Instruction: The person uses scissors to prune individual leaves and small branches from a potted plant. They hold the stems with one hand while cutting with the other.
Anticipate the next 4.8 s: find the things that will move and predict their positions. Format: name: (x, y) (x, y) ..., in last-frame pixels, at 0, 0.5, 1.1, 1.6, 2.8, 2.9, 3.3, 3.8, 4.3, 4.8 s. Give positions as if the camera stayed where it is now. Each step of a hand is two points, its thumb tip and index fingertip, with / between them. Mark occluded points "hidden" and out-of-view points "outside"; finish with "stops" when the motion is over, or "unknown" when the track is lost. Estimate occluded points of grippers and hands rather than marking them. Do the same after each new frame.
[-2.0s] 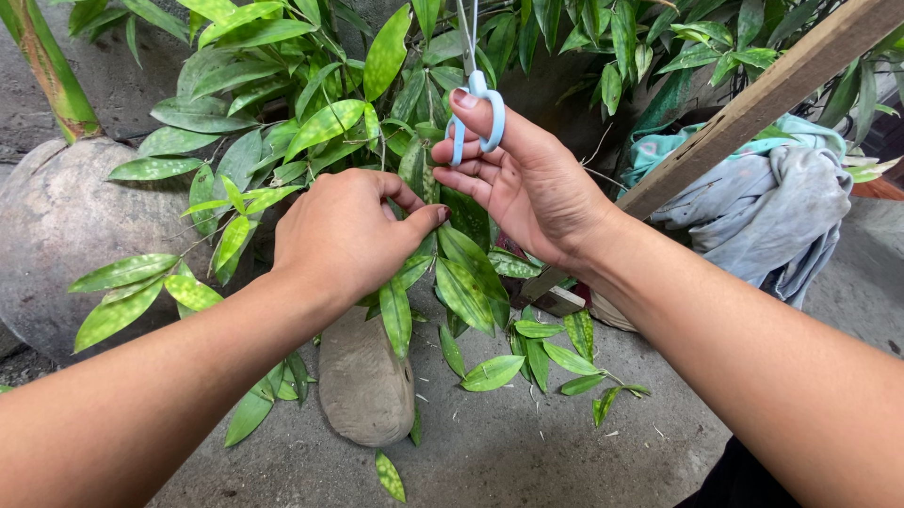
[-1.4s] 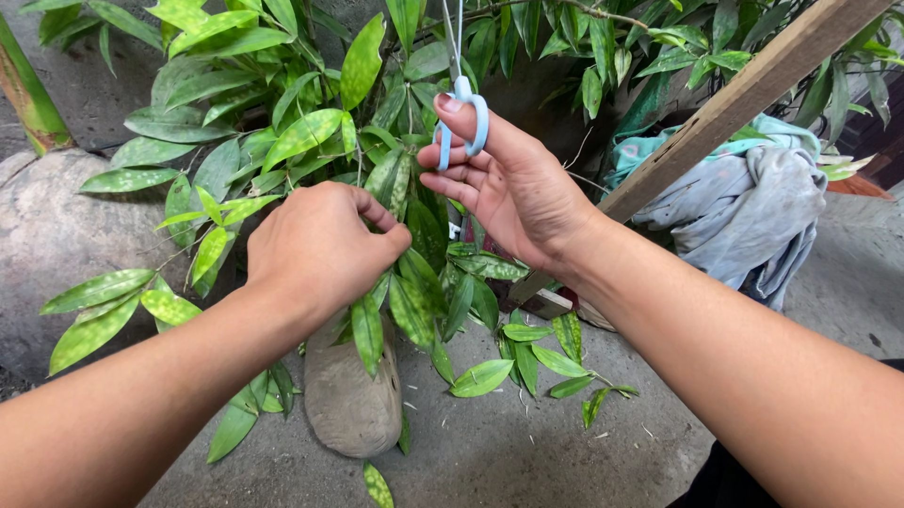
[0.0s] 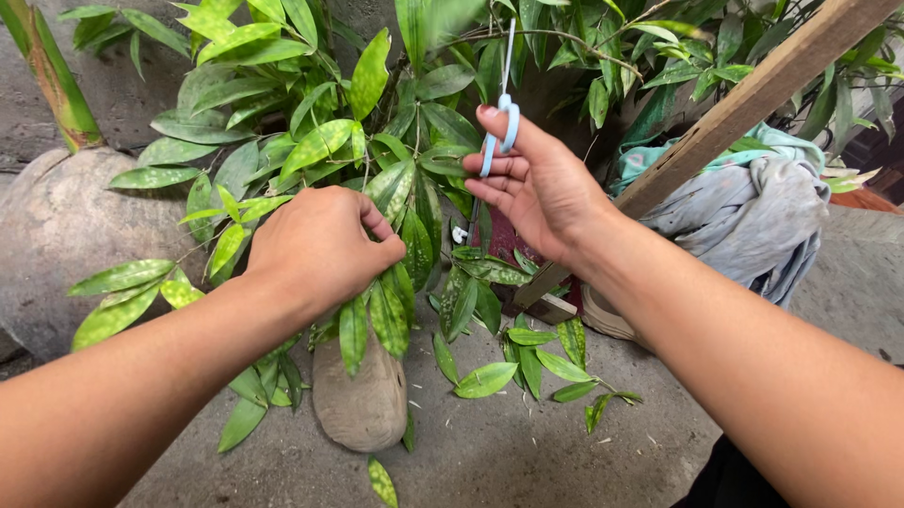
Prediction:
light blue scissors: (504, 107) (515, 103) (509, 110) (510, 110) (447, 209) (449, 209) (463, 208) (475, 205) (480, 204) (478, 188)
plant branch with large light green leaves: (391, 289) (380, 285) (376, 286) (378, 291) (416, 282) (419, 281) (429, 281) (441, 287) (442, 287) (435, 283)
left hand: (394, 255)/(383, 250) (385, 252)/(372, 248) (379, 256)/(367, 251) (382, 255)/(369, 251) (422, 232)/(406, 235) (424, 232)/(406, 235) (432, 229)/(411, 239) (442, 228)/(419, 232) (441, 229)/(418, 233) (435, 226)/(409, 231)
right hand: (492, 113)/(483, 134) (504, 110)/(499, 135) (499, 118)/(493, 134) (495, 118)/(498, 135) (443, 232)/(480, 238) (447, 229)/(480, 245) (453, 230)/(489, 249) (476, 235)/(510, 232) (484, 234)/(514, 230) (466, 212)/(489, 227)

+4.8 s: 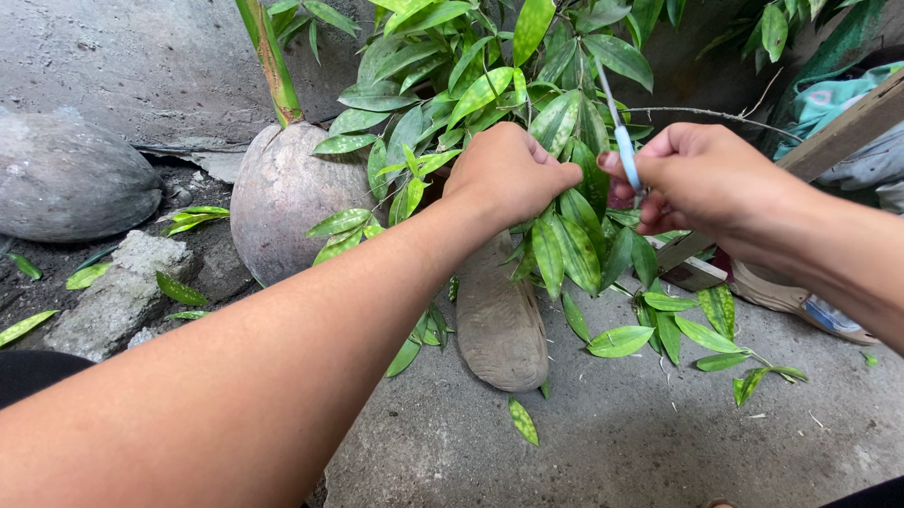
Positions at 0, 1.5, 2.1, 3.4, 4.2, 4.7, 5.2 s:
light blue scissors: (621, 137) (638, 114) (631, 125) (642, 115) (640, 110) (629, 112) (617, 126)
plant branch with large light green leaves: (571, 234) (592, 229) (590, 233) (577, 217) (574, 223) stops
left hand: (574, 177)/(545, 184) (568, 157)/(544, 188) (573, 165)/(550, 195) (566, 175)/(545, 184) (568, 172)/(546, 179) (570, 173)/(549, 182) (577, 174)/(557, 184)
right hand: (608, 162)/(630, 178) (663, 80)/(647, 140) (638, 98)/(648, 131) (658, 89)/(654, 152) (660, 83)/(650, 141) (643, 86)/(637, 147) (615, 116)/(624, 142)

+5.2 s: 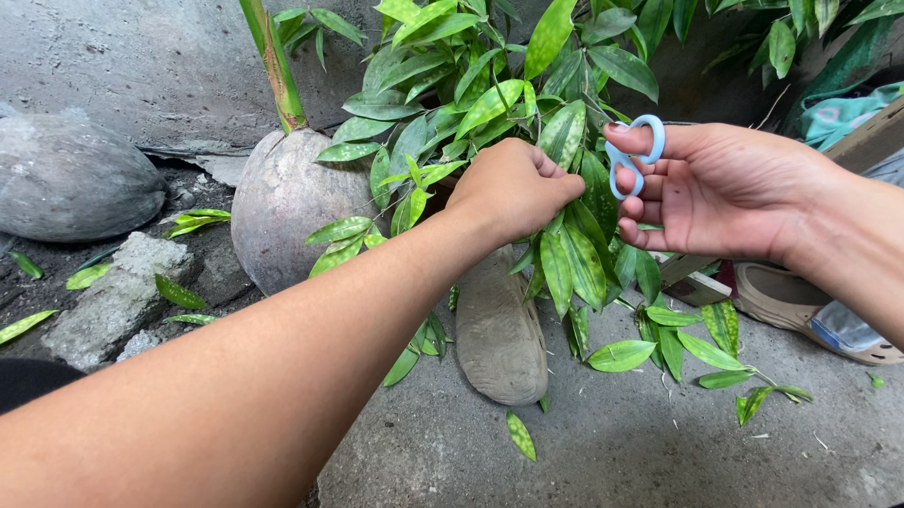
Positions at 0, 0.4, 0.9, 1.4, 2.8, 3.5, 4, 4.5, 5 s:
light blue scissors: (619, 141) (623, 140) (640, 126) (607, 154) (585, 189) (592, 184) (594, 182) (648, 179) (669, 196)
plant branch with large light green leaves: (575, 246) (581, 250) (758, 98) stops
left hand: (578, 188)/(557, 197) (571, 192)/(551, 199) (580, 196)/(551, 201) (546, 167)/(538, 149) (486, 171)/(469, 148) (521, 192)/(523, 173) (531, 186)/(517, 155) (544, 196)/(539, 191) (587, 172)/(589, 182)
right hand: (617, 132)/(626, 157) (618, 140)/(628, 158) (641, 105)/(631, 176) (618, 147)/(599, 186) (588, 196)/(577, 227) (591, 195)/(587, 223) (592, 189)/(590, 222) (649, 186)/(654, 215) (678, 194)/(660, 224)

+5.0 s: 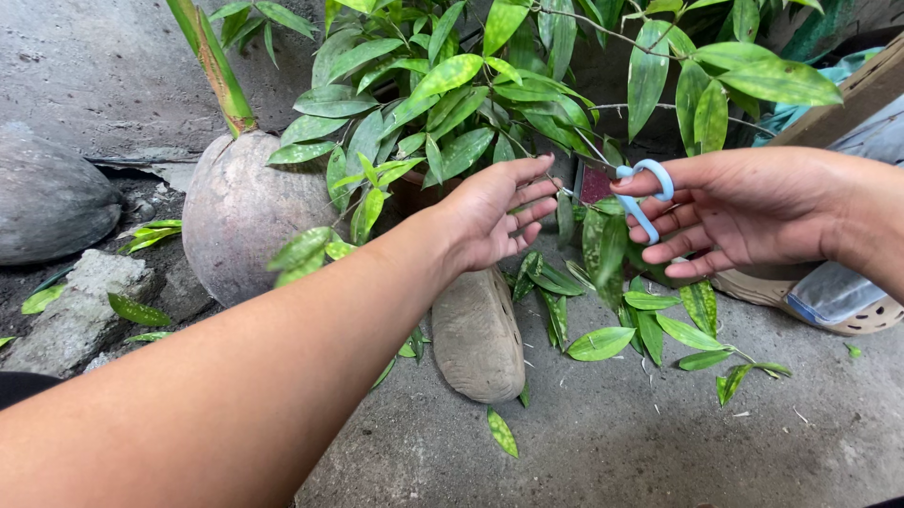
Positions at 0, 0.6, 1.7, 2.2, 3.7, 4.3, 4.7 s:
light blue scissors: (627, 181) (607, 159) (576, 224) (566, 223) (585, 155) (563, 173) (562, 186)
plant sprig with dark speckled leaves: (610, 243) (544, 241) (546, 258) (554, 255) (558, 258) (544, 266) (527, 267)
left hand: (544, 161)/(549, 172) (490, 157)/(498, 162) (502, 162)/(503, 169) (507, 161)/(505, 172) (542, 202)/(520, 169) (536, 219)/(529, 191) (517, 228)/(500, 202)
right hand: (636, 178)/(621, 210) (621, 161)/(607, 198) (573, 232)/(590, 264) (562, 235)/(591, 264) (580, 182)/(581, 192) (563, 198)/(568, 198) (555, 207)/(567, 215)

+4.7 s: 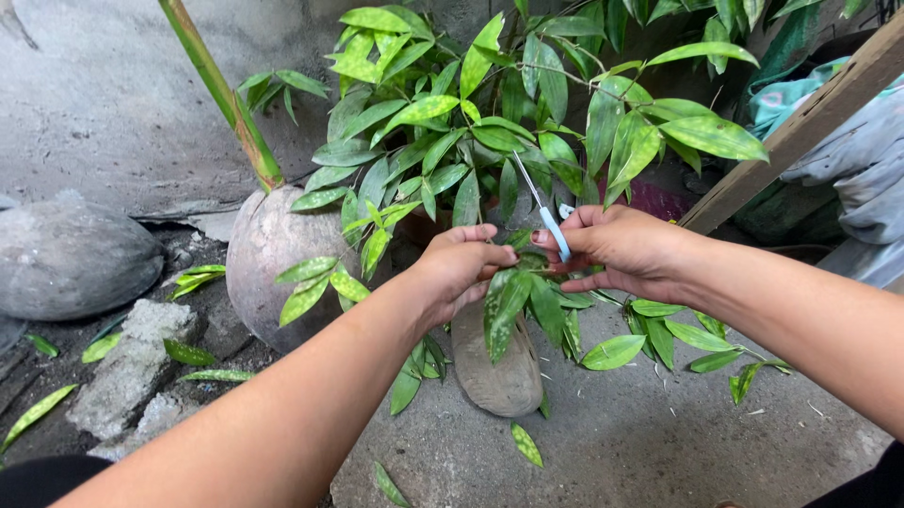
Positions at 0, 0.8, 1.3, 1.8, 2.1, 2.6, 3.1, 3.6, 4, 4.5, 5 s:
light blue scissors: (547, 217) (555, 229) (547, 240) (550, 237) (545, 240) (549, 237) (546, 236) (542, 252) stops
plant sprig with dark speckled leaves: (520, 294) (500, 265) (497, 263) (504, 257) (501, 264) (501, 264) (505, 257) (498, 262) (491, 264) (496, 257) (506, 257)
left hand: (511, 257)/(496, 232) (487, 224)/(466, 210) (492, 216)/(468, 210) (487, 215)/(472, 208) (489, 214)/(465, 213) (494, 215)/(469, 214) (499, 212)/(473, 205) stops
right hand: (541, 237)/(555, 243) (555, 227)/(568, 268) (545, 234)/(559, 272) (546, 231)/(562, 271) (543, 234)/(563, 273) (547, 227)/(562, 271) (541, 226)/(558, 272) (537, 243)/(557, 287) (533, 254)/(552, 295) (538, 248)/(550, 291) (532, 264)/(551, 284)

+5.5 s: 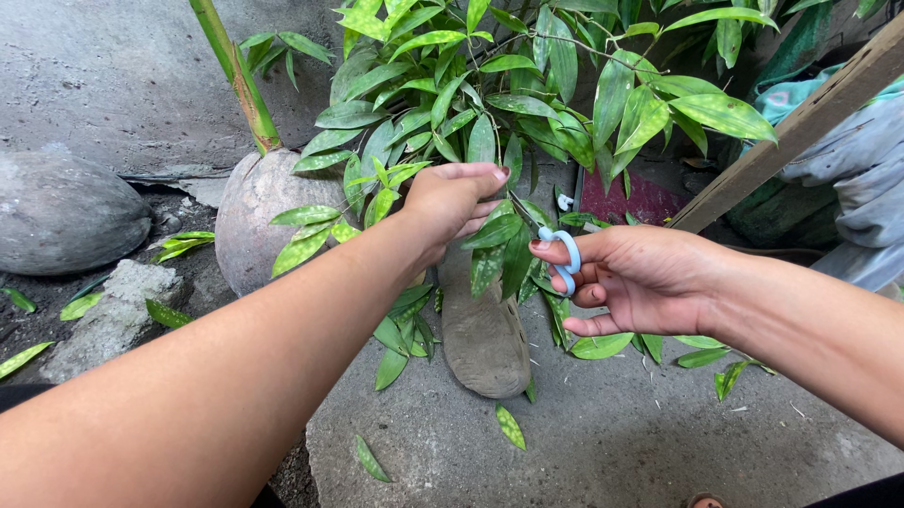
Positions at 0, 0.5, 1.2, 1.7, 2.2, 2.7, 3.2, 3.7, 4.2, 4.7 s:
light blue scissors: (547, 237) (554, 229) (564, 218) (566, 215) (567, 214) (572, 199) (555, 223) (548, 210) stops
plant sprig with dark speckled leaves: (503, 240) (503, 239) (503, 236) (499, 229) (501, 228) (482, 242) (460, 236) (463, 235) (475, 233) (476, 233)
pale speckled green leaf: hidden hidden (483, 259) (476, 238) (474, 222) (409, 401) stops
left hand: (504, 175)/(503, 173) (496, 169)/(496, 173) (496, 160)/(496, 165) (499, 155)/(500, 161) (499, 157)/(500, 162) (483, 169)/(484, 176) (475, 179)/(481, 188) (483, 182)/(486, 188) (493, 176)/(494, 188) (492, 172)/(501, 180)
right hand: (542, 251)/(553, 266) (547, 239)/(560, 255) (563, 204)/(580, 252) (580, 211)/(580, 230) (576, 220)/(580, 237) (568, 217)/(582, 242) (562, 195)/(567, 255) (570, 171)/(575, 236) (573, 172)/(559, 231) (571, 175)/(558, 227)

